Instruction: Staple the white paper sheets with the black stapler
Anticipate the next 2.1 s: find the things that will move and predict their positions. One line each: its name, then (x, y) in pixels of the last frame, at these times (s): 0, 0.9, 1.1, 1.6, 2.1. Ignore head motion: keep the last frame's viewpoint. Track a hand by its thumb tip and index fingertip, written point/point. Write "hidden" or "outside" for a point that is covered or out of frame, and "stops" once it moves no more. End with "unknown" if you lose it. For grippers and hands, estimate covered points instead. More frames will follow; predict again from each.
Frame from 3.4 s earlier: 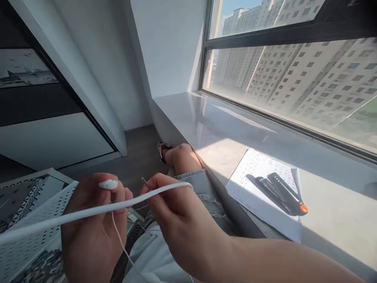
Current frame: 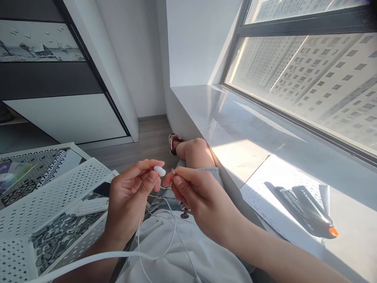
white wired earphones: (159, 171) (157, 178) (156, 178) (156, 180) (158, 181)
bunch of keys with metal pick: (180, 198) (174, 187) (174, 187) (171, 187) (170, 187)
left hand: (155, 171)/(159, 165) (159, 179)/(158, 176) (160, 179)/(158, 175) (160, 180)/(158, 178) (156, 183)/(155, 175)
right hand: (170, 174)/(169, 197) (172, 181)/(171, 202) (170, 183)/(177, 204) (170, 186)/(174, 208) (178, 188)/(173, 197)

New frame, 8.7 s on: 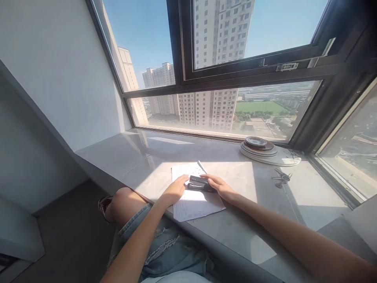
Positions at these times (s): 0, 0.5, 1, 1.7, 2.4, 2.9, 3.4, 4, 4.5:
black stapler: (200, 184) (198, 186) (200, 179) (198, 185) (198, 188) (198, 192) (197, 189) stops
right hand: (206, 180)/(200, 177) (205, 183)/(199, 180) (208, 187)/(199, 180) (209, 192)/(196, 192) (200, 193)/(200, 187) (198, 192)/(189, 190) (221, 172)/(224, 174) (224, 170)/(220, 171) (217, 170)/(216, 170)

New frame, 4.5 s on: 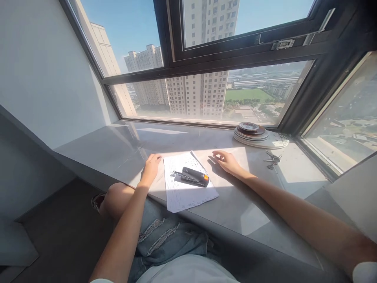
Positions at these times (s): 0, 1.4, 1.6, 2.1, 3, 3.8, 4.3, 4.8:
left hand: (159, 159)/(162, 158) (172, 168)/(175, 170) (172, 168)/(175, 169) (178, 173)/(181, 174) stops
right hand: (212, 157)/(211, 158) (197, 179)/(198, 177) stops

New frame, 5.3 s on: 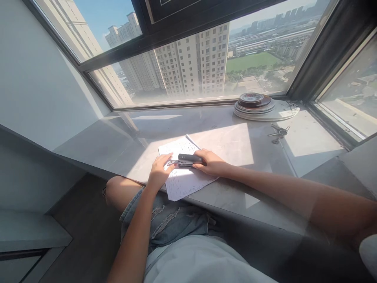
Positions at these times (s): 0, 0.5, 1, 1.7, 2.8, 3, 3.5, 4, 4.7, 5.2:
black stapler: (190, 160) (187, 160) (176, 166) (168, 177) (168, 177) (168, 177) (168, 177) (188, 157) (206, 164) (204, 164)
white paper sheets: (186, 167) (186, 167) (187, 166) (217, 161) (187, 163) (199, 162) (193, 174) (193, 169) (191, 165) (189, 164)
left hand: (173, 164)/(174, 156) (182, 172)/(183, 152) (163, 159)/(164, 152) (164, 160)/(164, 153) (141, 154)/(142, 153) (144, 153)/(145, 151) (174, 158)/(176, 151) (182, 158)/(184, 150) (211, 175)/(218, 166) (212, 174)/(224, 166)
right hand: (194, 164)/(195, 162) (193, 164)/(198, 163) (197, 165)/(201, 163) (209, 131)/(212, 130) (181, 138)/(181, 129) (187, 138)/(184, 130) (181, 144)/(181, 146) (214, 149)/(210, 142) (221, 154)/(221, 154) (224, 148)/(228, 158)

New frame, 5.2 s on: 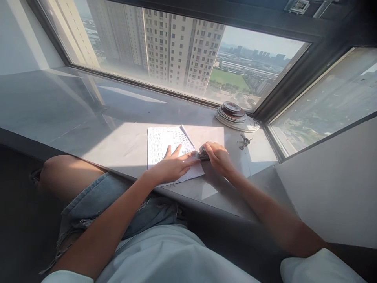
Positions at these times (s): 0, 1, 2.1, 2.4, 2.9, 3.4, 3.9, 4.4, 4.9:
black stapler: (206, 153) (201, 154) (199, 156) (197, 157) (198, 156) (197, 157) (195, 157) (199, 156) (210, 154)
left hand: (189, 168)/(201, 161) (194, 170)/(201, 161) (186, 164)/(195, 162) (186, 164)/(195, 162) (186, 164)/(196, 163) (186, 164)/(196, 163) (186, 164)/(194, 164) (186, 164)/(193, 159) (186, 163)/(193, 158)
right hand: (206, 145)/(206, 155) (206, 144)/(207, 154) (200, 149)/(204, 156) (199, 150)/(203, 157) (199, 151)/(203, 157) (199, 151)/(203, 157) (198, 151)/(203, 157) (195, 154)/(200, 156) (194, 155)/(198, 157)

